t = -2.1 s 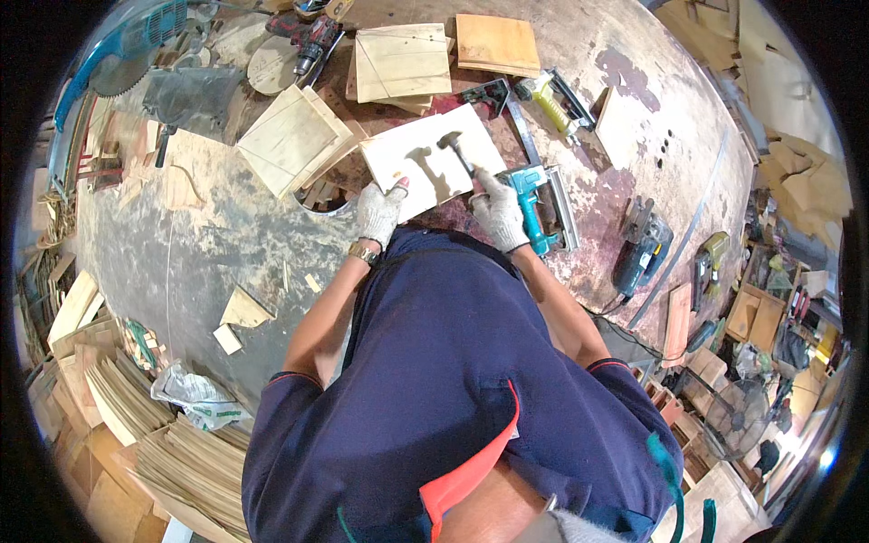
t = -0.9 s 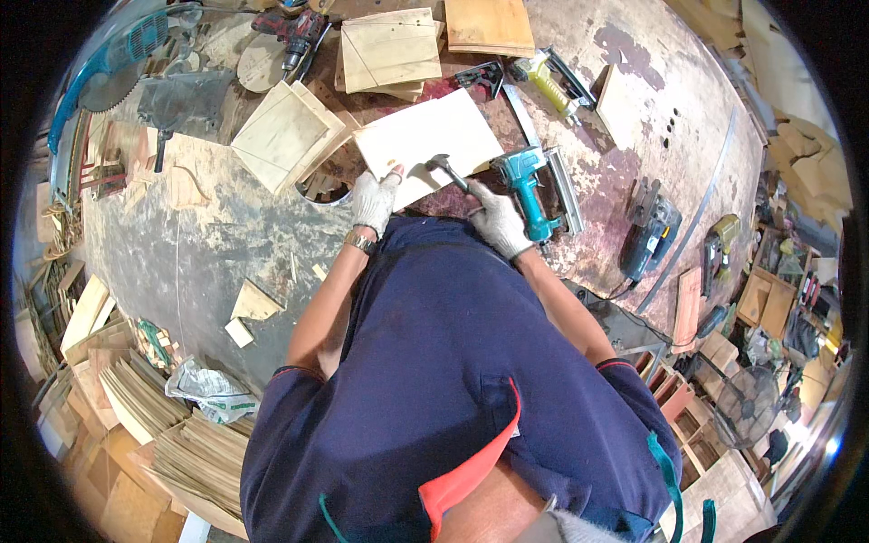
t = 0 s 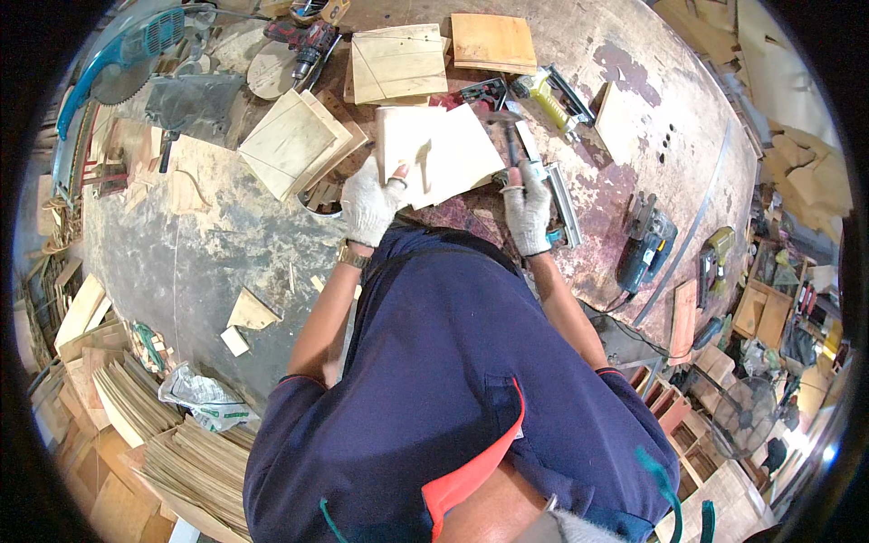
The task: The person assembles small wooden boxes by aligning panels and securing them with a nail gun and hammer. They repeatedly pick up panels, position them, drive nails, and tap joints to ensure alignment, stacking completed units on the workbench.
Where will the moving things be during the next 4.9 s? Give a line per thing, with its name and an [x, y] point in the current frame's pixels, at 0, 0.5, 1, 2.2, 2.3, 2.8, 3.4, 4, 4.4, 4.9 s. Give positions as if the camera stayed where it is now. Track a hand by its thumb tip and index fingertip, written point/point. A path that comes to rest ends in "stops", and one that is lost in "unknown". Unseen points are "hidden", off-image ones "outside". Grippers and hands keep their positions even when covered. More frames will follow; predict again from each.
claw hammer: [512, 147] [477, 143] [446, 157] [450, 147] [508, 129] [609, 196] [593, 217] stops
pale plywood panel assembly: [411, 152] [427, 165] [422, 166] [421, 163] [410, 152] [283, 142] [273, 140] stops
plywood panel with drilled holes: [399, 62] [399, 62] [399, 62] [399, 62] [399, 62] [399, 62] [399, 62] [417, 141] [422, 132] [434, 160]
left hand: [408, 171]/[393, 165] [409, 199]/[413, 190] [407, 198]/[410, 191] [406, 196]/[407, 184] [385, 184]/[377, 172] [251, 159]/[232, 171] [364, 87]/[358, 93] [404, 196]/[393, 196] [405, 182]/[391, 182] [409, 211]/[388, 194]
right hand: [512, 170]/[509, 165] [485, 175]/[484, 162] [467, 180]/[460, 171] [473, 171]/[469, 158] [506, 155]/[504, 149] [596, 212]/[606, 203] [522, 213]/[542, 196] [477, 163]/[484, 152] [480, 171]/[487, 149] [475, 191]/[488, 185]

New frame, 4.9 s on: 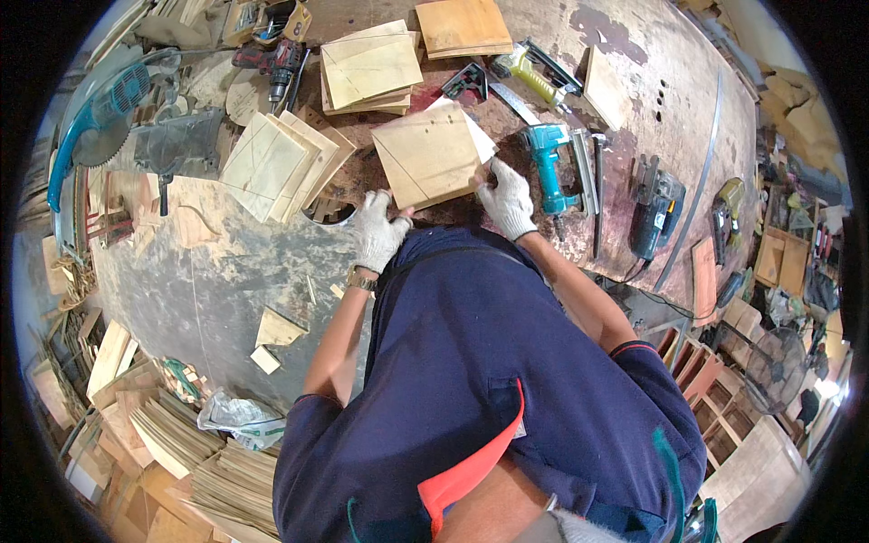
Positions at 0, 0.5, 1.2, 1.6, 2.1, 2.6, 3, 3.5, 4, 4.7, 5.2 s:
teal nail gun: [555, 164] [555, 164] [555, 164] [555, 164] [555, 164] [555, 164] [555, 164] [555, 164] [555, 164] [559, 142] [505, 168]
left hand: [411, 211]/[388, 197] [408, 218]/[393, 203] [399, 215]/[391, 205] [400, 210]/[383, 202] [381, 177]/[369, 164] [381, 180]/[369, 164] [392, 199]/[380, 169] [405, 215]/[402, 203] [404, 198]/[383, 186] [417, 186]/[386, 179] [418, 186]/[394, 185]
right hand: [473, 181]/[486, 172] [486, 197]/[485, 183] [486, 192]/[483, 186] [479, 188]/[480, 178] [458, 152]/[460, 151] [461, 153]/[460, 151] [480, 172]/[483, 164] [488, 194]/[489, 186] [508, 173]/[518, 161] [542, 161]/[573, 139] [497, 176]/[510, 155]

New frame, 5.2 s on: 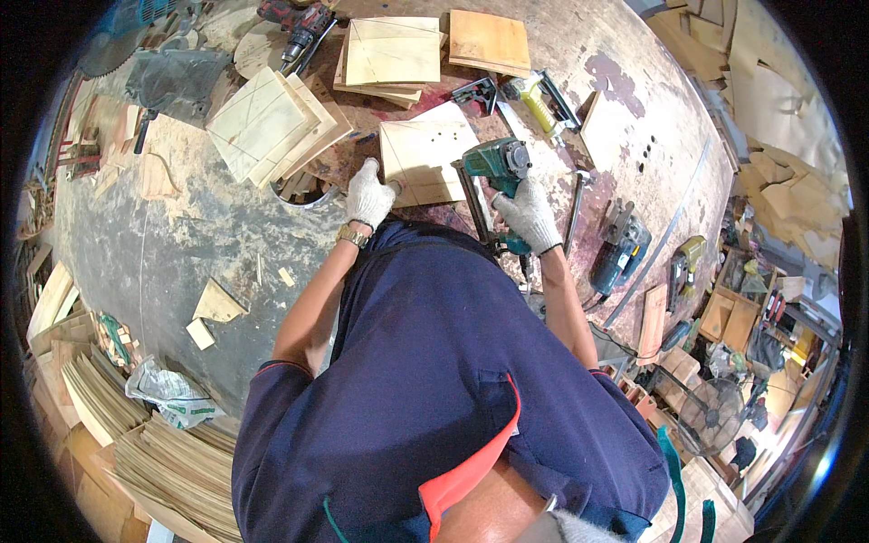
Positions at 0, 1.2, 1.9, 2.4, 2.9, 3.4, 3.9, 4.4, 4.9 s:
teal nail gun: [494, 183] [544, 193] [532, 280] [517, 405] [505, 374] [452, 319] [449, 319] [468, 333] [471, 332]
plywood panel with drilled holes: [425, 162] [422, 159] [439, 173] [439, 173] hidden hidden hidden hidden hidden
left hand: [403, 182]/[379, 176] [395, 184]/[371, 167] [476, 261]/[482, 236] [468, 346]/[483, 325] [501, 300]/[510, 280] [515, 303]/[517, 308] [507, 274]/[513, 273] [527, 245]/[531, 232] [518, 245]/[527, 243]
right hand: [486, 189]/[501, 172] [528, 192]/[542, 180] [507, 277]/[536, 282] [520, 403]/[524, 398] [506, 374]/[505, 370] [457, 314]/[447, 313] [453, 315]/[449, 311] [470, 331]/[468, 330] [473, 330]/[472, 329]

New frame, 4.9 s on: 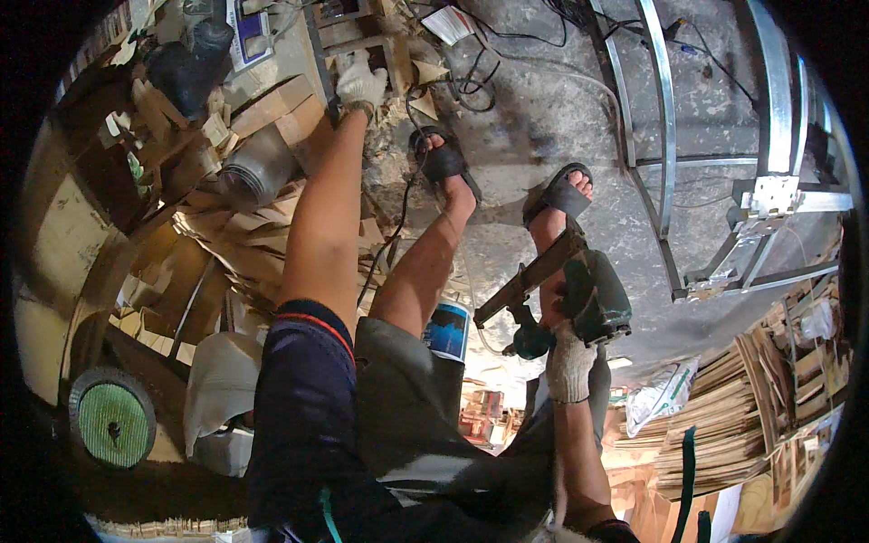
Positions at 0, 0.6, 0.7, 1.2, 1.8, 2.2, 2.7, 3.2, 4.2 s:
teal nail gun: [568, 296] [567, 295] [566, 297] [566, 294] [623, 381] [635, 389] [575, 357] [604, 420] outside
silver strip of nails: hidden hidden hidden hidden [482, 231] [434, 174] [460, 206] [506, 265] outside
left hand: [380, 69]/[363, 54] [372, 77]/[365, 50] [377, 77]/[370, 52] [370, 75]/[361, 67] [459, 240]/[450, 229] [415, 178]/[424, 174] [358, 81]/[365, 76] [492, 295]/[490, 287] outside
right hand: [551, 316]/[560, 291] [547, 317]/[554, 297] [548, 316]/[554, 298] [542, 312]/[553, 293] [608, 388]/[625, 372] [619, 397]/[635, 377] [567, 368]/[568, 359] [581, 431]/[600, 405] outside

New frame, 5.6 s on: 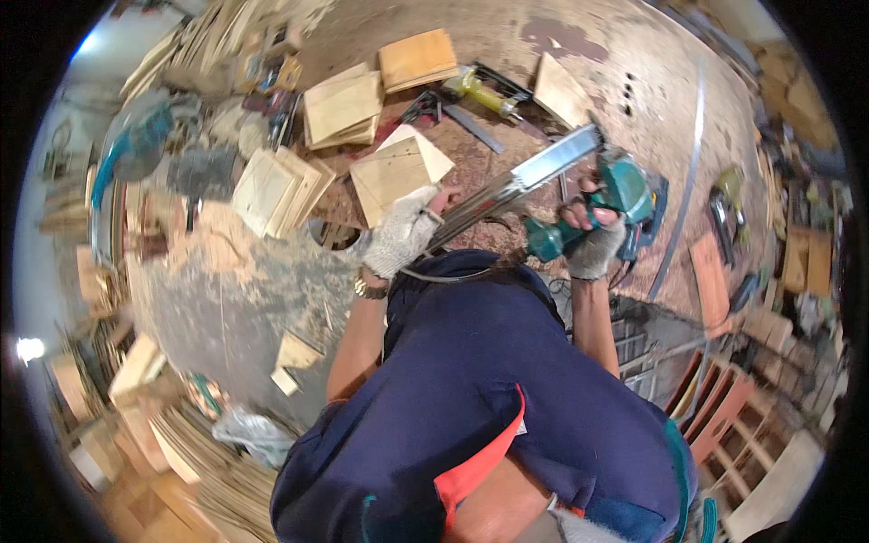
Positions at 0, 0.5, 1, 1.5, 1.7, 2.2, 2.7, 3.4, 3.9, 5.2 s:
claw hammer: [556, 177] [556, 177] [556, 177] [556, 177] [556, 177] [556, 177] [554, 161] [409, 134] [409, 148] [389, 168]
teal nail gun: [587, 201] [528, 174] [454, 163] [385, 169] [390, 169] [454, 154] [472, 177] stops
plywood panel with drilled holes: [391, 179] [391, 179] [406, 183] [401, 179] [400, 178] [403, 170] [389, 172] [376, 161] [369, 164] [399, 182]
left hand: [440, 203]/[444, 192] [427, 112]/[461, 113] [384, 205]/[367, 202] [387, 201]/[378, 205] [387, 200]/[378, 203] [396, 197]/[380, 197] [383, 194]/[380, 191] [368, 192]/[363, 188] [363, 186]/[357, 182] [380, 209]/[383, 197]
right hand: [599, 214]/[598, 185] [575, 195]/[579, 152] [489, 188]/[495, 164] [416, 180]/[425, 174] [421, 180]/[429, 175] [474, 178]/[481, 145] [540, 179]/[556, 173] [455, 172]/[443, 146] [455, 182]/[447, 161] [444, 182]/[436, 171]

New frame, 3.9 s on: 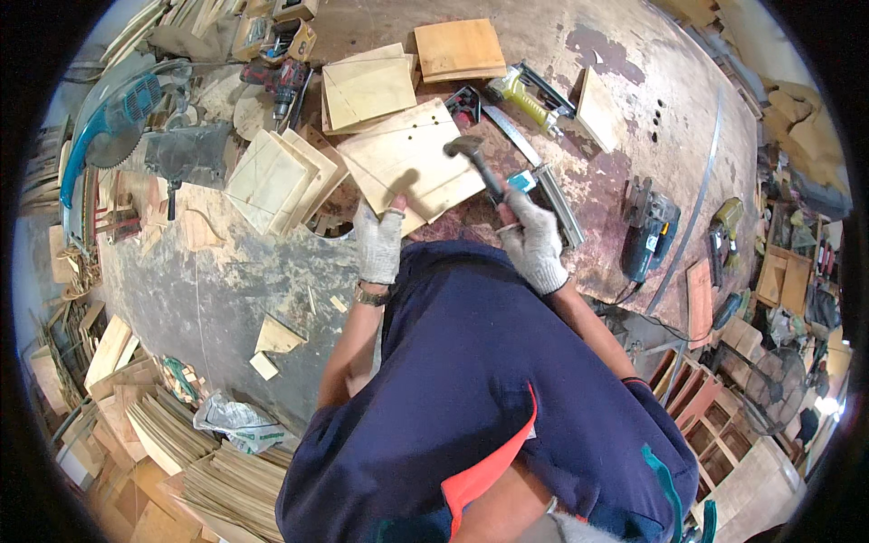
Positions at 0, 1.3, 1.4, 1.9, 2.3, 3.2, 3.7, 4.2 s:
claw hammer: [482, 168] [442, 186] [447, 173] [403, 175] [426, 167] [589, 181] [612, 220] [612, 220]
teal nail gun: [543, 200] [543, 200] [543, 200] [543, 200] [543, 200] [543, 200] [543, 200] [560, 186]
plywood panel with drilled holes: [409, 164] [426, 181] [428, 183] [428, 182] [428, 181] [267, 154] stops
left hand: [402, 191]/[390, 181] [403, 208]/[408, 196] [404, 205]/[408, 199] [403, 212]/[409, 195] [404, 208]/[409, 194] [252, 186]/[245, 192] [365, 129]/[336, 102] [359, 118]/[342, 104]
right hand: [505, 201]/[500, 177] [482, 192]/[473, 178] [484, 188]/[475, 173] [459, 177]/[445, 156] [471, 171]/[465, 158] [592, 195]/[586, 201] [560, 218]/[578, 203] [545, 214]/[567, 194]

